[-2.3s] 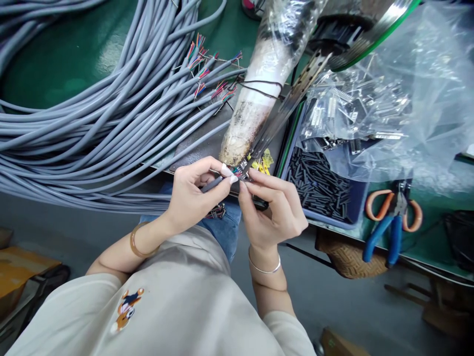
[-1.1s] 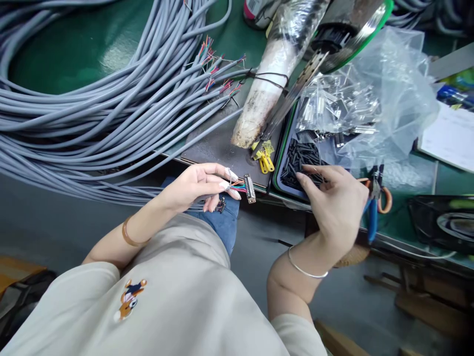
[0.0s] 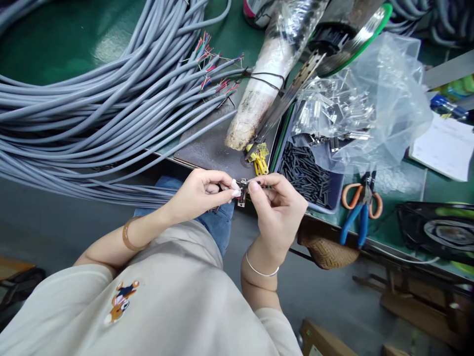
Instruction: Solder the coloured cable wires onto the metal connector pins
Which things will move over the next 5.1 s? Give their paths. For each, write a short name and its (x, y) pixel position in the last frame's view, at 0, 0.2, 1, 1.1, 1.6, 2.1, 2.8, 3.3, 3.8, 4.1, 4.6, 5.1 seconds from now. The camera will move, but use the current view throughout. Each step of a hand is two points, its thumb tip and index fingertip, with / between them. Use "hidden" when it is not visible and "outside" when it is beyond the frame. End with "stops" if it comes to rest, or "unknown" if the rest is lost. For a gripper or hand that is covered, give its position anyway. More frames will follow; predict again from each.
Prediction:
grey cable with metal connector: (234, 192) (232, 189) (236, 189) (235, 188) (233, 176) (235, 164) (238, 157) (237, 158) (236, 161) (236, 162) (233, 161) (238, 158)
left hand: (244, 200)/(236, 195) (234, 198)/(233, 183) (242, 199)/(232, 197) (240, 200)/(235, 203) (246, 189)/(224, 180) (244, 172)/(226, 170) (239, 161)/(232, 163) (239, 163)/(230, 165) (240, 168)/(229, 168) (238, 169)/(230, 170) (241, 169)/(230, 166) (241, 162)/(234, 163)
right hand: (249, 182)/(246, 188) (241, 184)/(238, 188) (244, 183)/(240, 175) (243, 182)/(240, 173) (271, 195)/(264, 184) (246, 178)/(249, 182) (249, 169)/(251, 172) (246, 168)/(249, 171) (245, 171)/(247, 177) (244, 174)/(246, 177) (272, 176)/(286, 166) (248, 169)/(251, 166)

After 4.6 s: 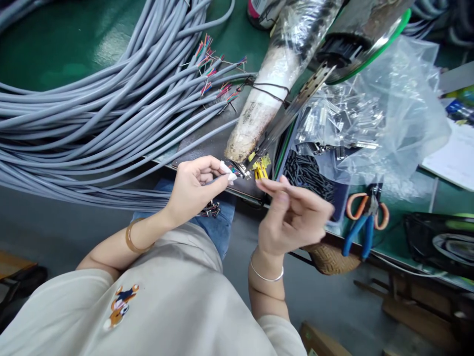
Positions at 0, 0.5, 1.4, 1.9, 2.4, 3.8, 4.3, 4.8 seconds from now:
grey cable with metal connector: (233, 172) (238, 169) (234, 173) (233, 202) (202, 210) hidden hidden hidden
grey cable with loose coloured wires: (228, 125) (228, 125) (228, 125) (228, 125) (228, 125) (225, 196) (228, 200) (228, 199)
left hand: (240, 181)/(229, 177) (240, 174)/(233, 174) (233, 178)/(230, 180) (232, 207)/(232, 212) (209, 147)/(210, 140) (244, 208)/(230, 200) (239, 212)/(232, 203) (241, 210)/(227, 206)
right hand: (273, 189)/(288, 181) (248, 181)/(250, 179) (244, 184)/(246, 188) (292, 202)/(278, 207) unknown

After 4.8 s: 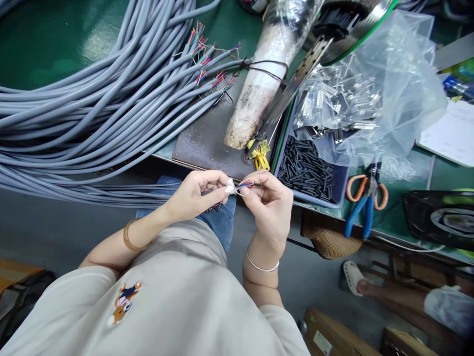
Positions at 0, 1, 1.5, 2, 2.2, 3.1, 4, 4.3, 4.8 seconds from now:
left hand: (245, 196)/(230, 194) (241, 191)/(228, 193) (235, 203)/(241, 194) (232, 190)/(233, 187) (230, 189)/(234, 189) (242, 195)/(231, 192) (237, 191)/(236, 191) stops
right hand: (239, 186)/(240, 188) (241, 185)/(238, 184) (231, 190)/(232, 193) (276, 188)/(261, 185) (247, 188)/(242, 188) (237, 185)/(240, 189) (241, 187)/(241, 189) (242, 191)/(242, 192) (252, 192)/(255, 185)

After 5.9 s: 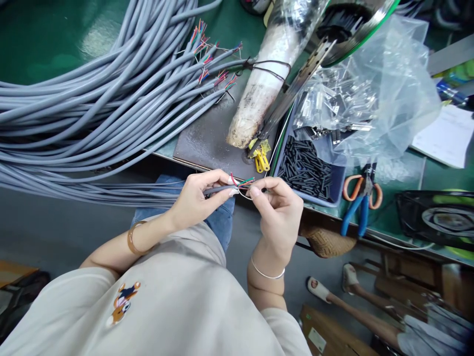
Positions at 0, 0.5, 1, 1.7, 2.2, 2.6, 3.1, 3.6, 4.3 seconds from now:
grey cable with loose coloured wires: (233, 187) (233, 190) (234, 185) (235, 188) (231, 187) (227, 192) (229, 194) (229, 187) (193, 192)
thin silver solder wire: (275, 151) (275, 150) (272, 151) (272, 151) (271, 151) (275, 141) (279, 139) (279, 139) (279, 176)
left hand: (238, 192)/(235, 189) (241, 195)/(239, 191) (249, 192)/(235, 185) (252, 197)/(235, 187) (245, 191)/(230, 184) (235, 190)/(227, 190) (236, 193)/(230, 194) (247, 199)/(230, 187) (200, 192)/(187, 188)
right hand: (247, 187)/(250, 194) (247, 185)/(249, 192) (246, 184)/(249, 192) (245, 183)/(243, 189) (242, 183)/(242, 188) (240, 184)/(239, 187) (240, 187)/(239, 190) (241, 186)/(240, 192) (252, 206)/(254, 196)

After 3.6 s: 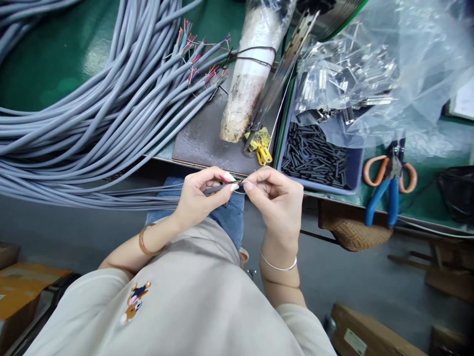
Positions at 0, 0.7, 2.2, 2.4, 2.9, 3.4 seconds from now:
grey cable with loose coloured wires: (230, 184) (194, 192) (183, 203) (184, 201) (204, 191) (238, 220)
thin silver solder wire: (276, 129) (277, 168) (276, 164) (279, 162) (274, 148) (360, 113)
left hand: (247, 195)/(231, 184) (198, 191)/(189, 189) (178, 202)/(181, 197) (182, 200)/(180, 197) (215, 191)/(203, 187) (259, 246)/(258, 267)
right hand: (242, 182)/(242, 188) (253, 201)/(251, 191) (265, 197)/(265, 188) (264, 195)/(276, 178) (249, 191)/(254, 193) (345, 157)/(347, 159)

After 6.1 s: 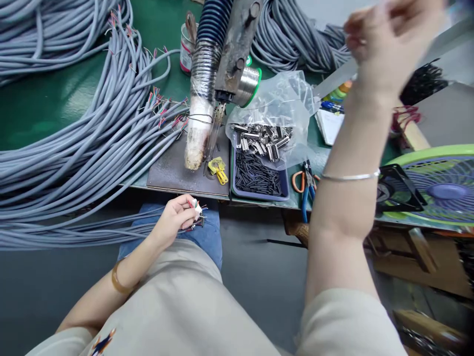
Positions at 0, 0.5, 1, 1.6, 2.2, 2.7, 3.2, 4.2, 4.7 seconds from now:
grey cable with loose coloured wires: (196, 208) (217, 224) (185, 192) (162, 222) (184, 208) (198, 192) (195, 184) (195, 182) (195, 180)
metal multi-pin connector: hidden hidden hidden (283, 163) (234, 200) (217, 184) (209, 180) stops
thin silver solder wire: hidden hidden hidden (284, 150) (234, 177) hidden hidden hidden hidden
left hand: (206, 211)/(196, 209) (212, 222)/(225, 227) (194, 191)/(183, 190) (161, 227)/(155, 226) (191, 213)/(182, 208) (207, 195)/(196, 194) (207, 185)/(195, 187) (204, 184)/(196, 185) (204, 182)/(193, 185)
right hand: (367, 14)/(366, 24) (284, 155)/(283, 157) (272, 155)/(274, 155) (283, 161)/(285, 178) (239, 202)/(250, 208) (221, 194)/(222, 194) (214, 190)/(215, 194) (214, 188)/(215, 193) (211, 188)/(212, 191)

